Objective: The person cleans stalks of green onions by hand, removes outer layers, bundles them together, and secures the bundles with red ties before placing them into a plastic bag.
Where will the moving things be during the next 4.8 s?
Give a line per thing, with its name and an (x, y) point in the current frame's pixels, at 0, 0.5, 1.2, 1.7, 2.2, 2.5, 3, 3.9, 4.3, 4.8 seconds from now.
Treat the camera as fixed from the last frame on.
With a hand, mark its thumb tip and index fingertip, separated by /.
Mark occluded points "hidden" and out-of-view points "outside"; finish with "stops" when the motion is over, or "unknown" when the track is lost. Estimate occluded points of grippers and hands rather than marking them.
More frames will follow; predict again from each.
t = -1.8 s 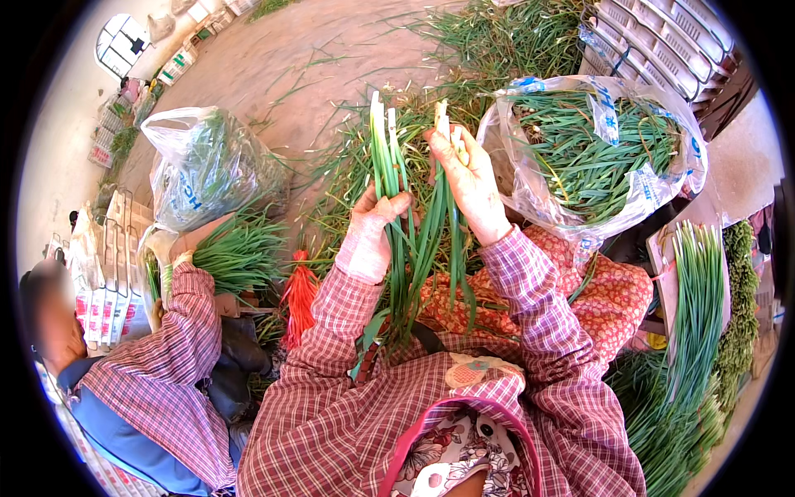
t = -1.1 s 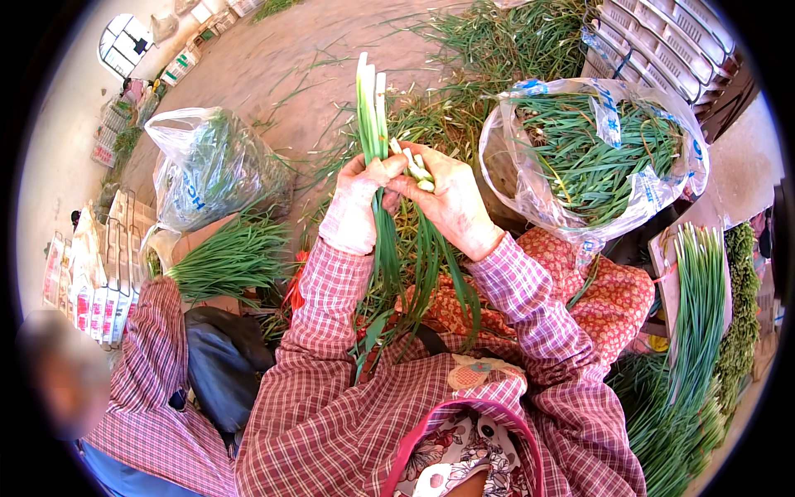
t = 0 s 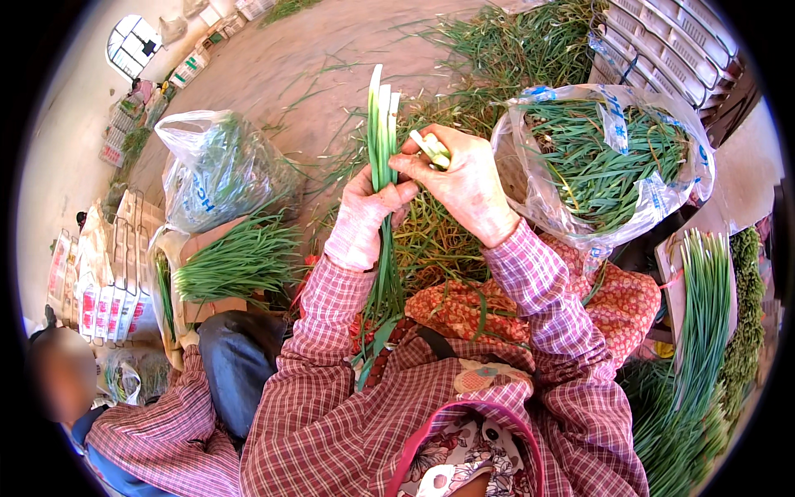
handful of green onions: (383, 168) (377, 182) (385, 178) (453, 185) (484, 144) (502, 141) (455, 162) (372, 129) (331, 128) (368, 160)
left hand: (411, 187)/(404, 170) (379, 181)/(390, 170) (401, 191)/(391, 167) (395, 177)/(402, 172) (399, 205)/(404, 197) (316, 201)/(310, 182) (442, 99)/(454, 82) (295, 70)/(304, 52) (200, 80)/(212, 60) (296, 93)/(307, 78)
right hand: (399, 160)/(417, 155) (418, 177)/(428, 178) (404, 159)/(426, 140) (466, 117)/(459, 124) (489, 59)/(474, 62) (496, 61)/(491, 55) (398, 85)/(405, 79) (411, 167)/(422, 166) (484, 196)/(493, 192) (404, 146)/(411, 127)

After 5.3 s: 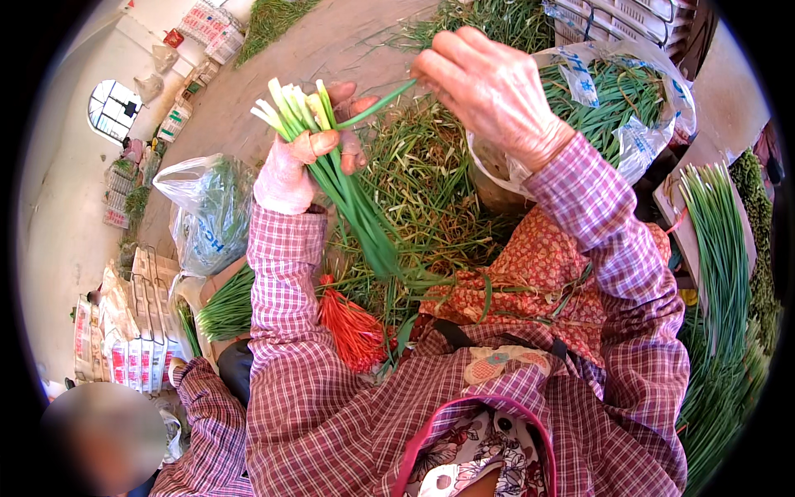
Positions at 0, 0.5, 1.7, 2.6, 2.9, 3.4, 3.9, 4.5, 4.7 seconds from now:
handful of green onions: (335, 180) (298, 207) (728, 234) hidden hidden hidden hidden hidden hidden
large bundle of green onions: (719, 246) (719, 246) (719, 246) (721, 250) (719, 247) (720, 261) (722, 265) (722, 256) (717, 264)
red tie: (677, 224) (677, 224) (677, 224) (677, 224) (677, 224) (675, 226) (719, 255) (715, 232) (716, 233)
left hand: (331, 141)/(353, 96) (202, 174)/(216, 137) (675, 113)/(678, 85) (676, 234)/(716, 210) (679, 227)/(721, 197) (687, 223)/(720, 201) (685, 219)/(716, 198) (718, 186)/(724, 175) (719, 205)/(716, 191)
right hand: (439, 80)/(439, 70) (490, 123)/(488, 103) (730, 247)/(742, 231) (720, 212)/(732, 204) (707, 215)/(718, 206) (652, 246)/(654, 233) (704, 268)/(707, 269) (711, 226)/(714, 228) (710, 230)/(713, 231)

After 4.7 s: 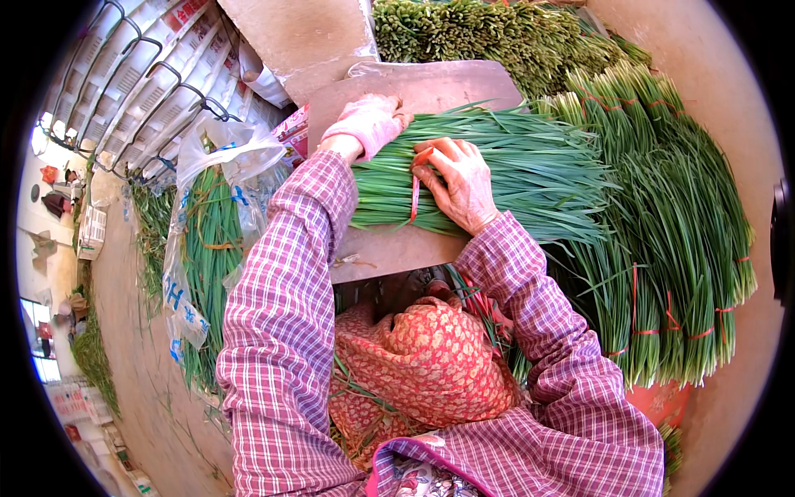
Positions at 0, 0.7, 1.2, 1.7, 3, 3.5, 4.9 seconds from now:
large bundle of green onions: (470, 171) (464, 211) (459, 225) (462, 221) (470, 233) stops
red tie: (415, 193) (313, 208) (427, 275) (426, 273) (430, 269) stops
left hand: (406, 114)/(393, 102) (410, 204)/(396, 198) (351, 202)/(352, 187) (334, 193)/(315, 193) (409, 209)/(407, 202) stops
right hand: (419, 169)/(424, 161) (428, 260)/(432, 251) (429, 255)/(427, 246) (428, 256)/(426, 247) (423, 233)/(436, 228) (422, 229)/(431, 224) (423, 223)/(437, 220)

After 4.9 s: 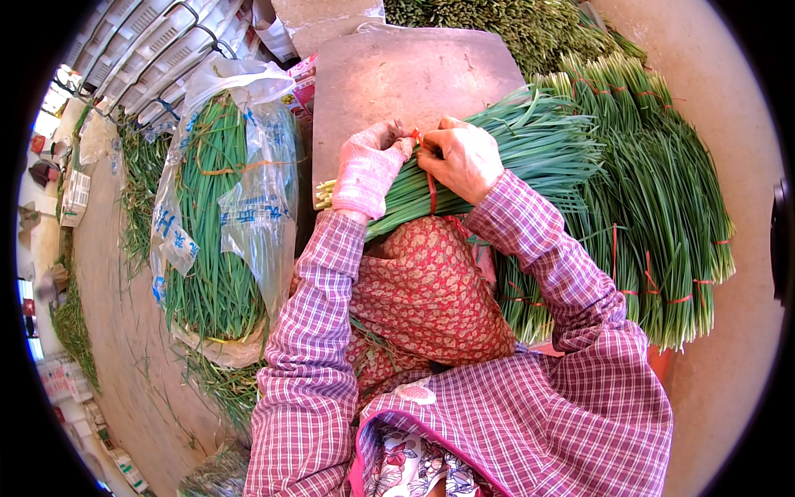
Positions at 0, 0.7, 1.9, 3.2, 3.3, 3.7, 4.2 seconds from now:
large bundle of green onions: (462, 164) (463, 164) (461, 164) (451, 167) stops
red tie: (431, 184) (430, 182) (434, 185) (434, 133) (428, 166) (432, 183) (431, 187)
left hand: (409, 140)/(408, 135) (410, 142)/(410, 134) (429, 181)/(416, 149) (427, 157)/(419, 144) (396, 156)/(388, 141) (341, 199)/(333, 190) (361, 198)/(354, 185)
right hand: (424, 154)/(436, 153) (421, 155)/(427, 154) (428, 152)/(438, 145) (430, 136)/(435, 133) (428, 127)/(426, 134) (432, 122)/(422, 129) (424, 131)/(415, 139)

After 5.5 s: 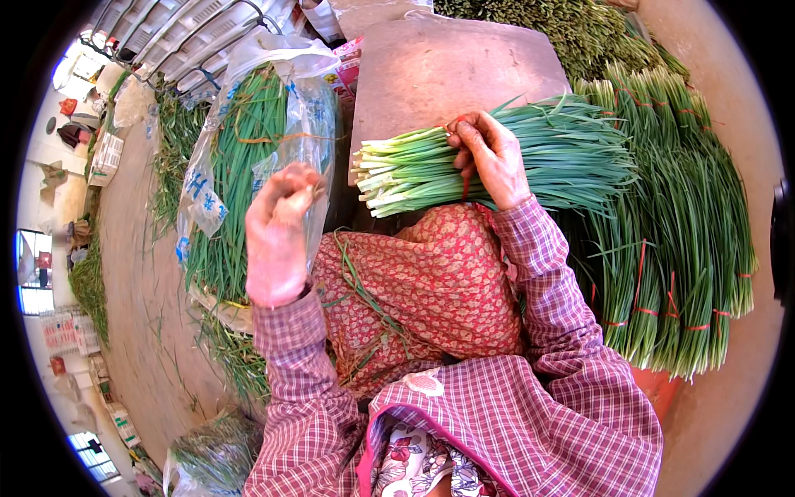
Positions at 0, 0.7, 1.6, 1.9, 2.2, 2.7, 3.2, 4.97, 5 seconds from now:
large bundle of green onions: (487, 162) (451, 112) (412, 13) (428, 45) (441, 36) (447, 46) (460, 104) (459, 111) (459, 112)
red tie: (466, 176) (484, 121) (427, 92) (432, 126) (451, 120) (445, 113) (453, 116) (435, 120) (435, 121)
left hand: (308, 190)/(315, 178) (344, 183)/(416, 204) outside (388, 129)/(362, 65) (465, 109)/(442, 37) (469, 90)/(431, 20) (464, 81)/(426, 73) (402, 158)/(402, 146) (401, 158)/(402, 146)
right hand: (462, 125)/(452, 130) (522, 37)/(507, 45) outside/(482, 1) (483, 70)/(472, 65) (491, 43)/(479, 47) (495, 65)/(483, 61) (503, 123)/(497, 122) (480, 145)/(459, 120) (480, 146)/(459, 120)

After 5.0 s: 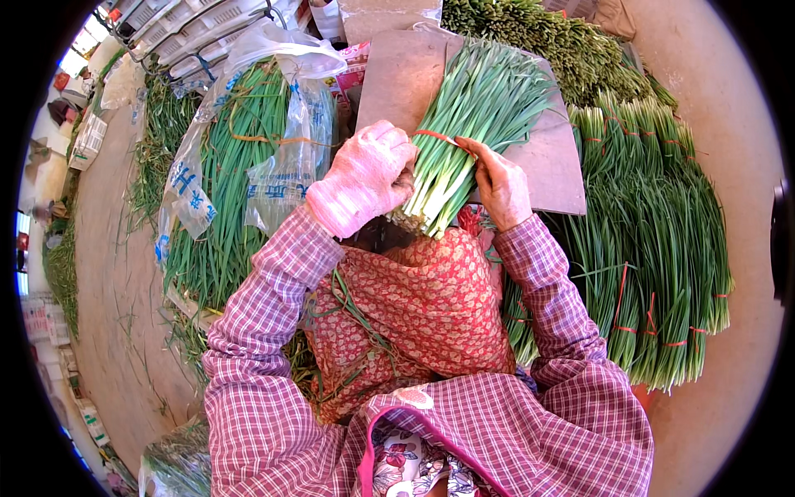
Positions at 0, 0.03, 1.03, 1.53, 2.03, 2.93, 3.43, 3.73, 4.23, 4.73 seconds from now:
large bundle of green onions: (466, 130) (466, 131) (464, 133) (466, 132) (465, 131) (456, 133) (452, 123) (497, 150) (488, 166) (490, 170)
red tie: (439, 137) (438, 137) (428, 134) (428, 134) (433, 134) (444, 134) (436, 108) (476, 144) (461, 163) (462, 167)
left hand: (405, 172)/(407, 160) (404, 172)/(407, 160) (392, 182)/(399, 167) (403, 174)/(410, 165) (389, 195)/(393, 183) (368, 235)/(353, 207) (411, 193)/(377, 97) (387, 143)/(379, 75) (348, 118)/(338, 97) (386, 213)/(381, 194)
right hand: (481, 166)/(464, 139) (480, 166)/(463, 139) (467, 165)/(447, 132) (476, 167)/(447, 134) unknown

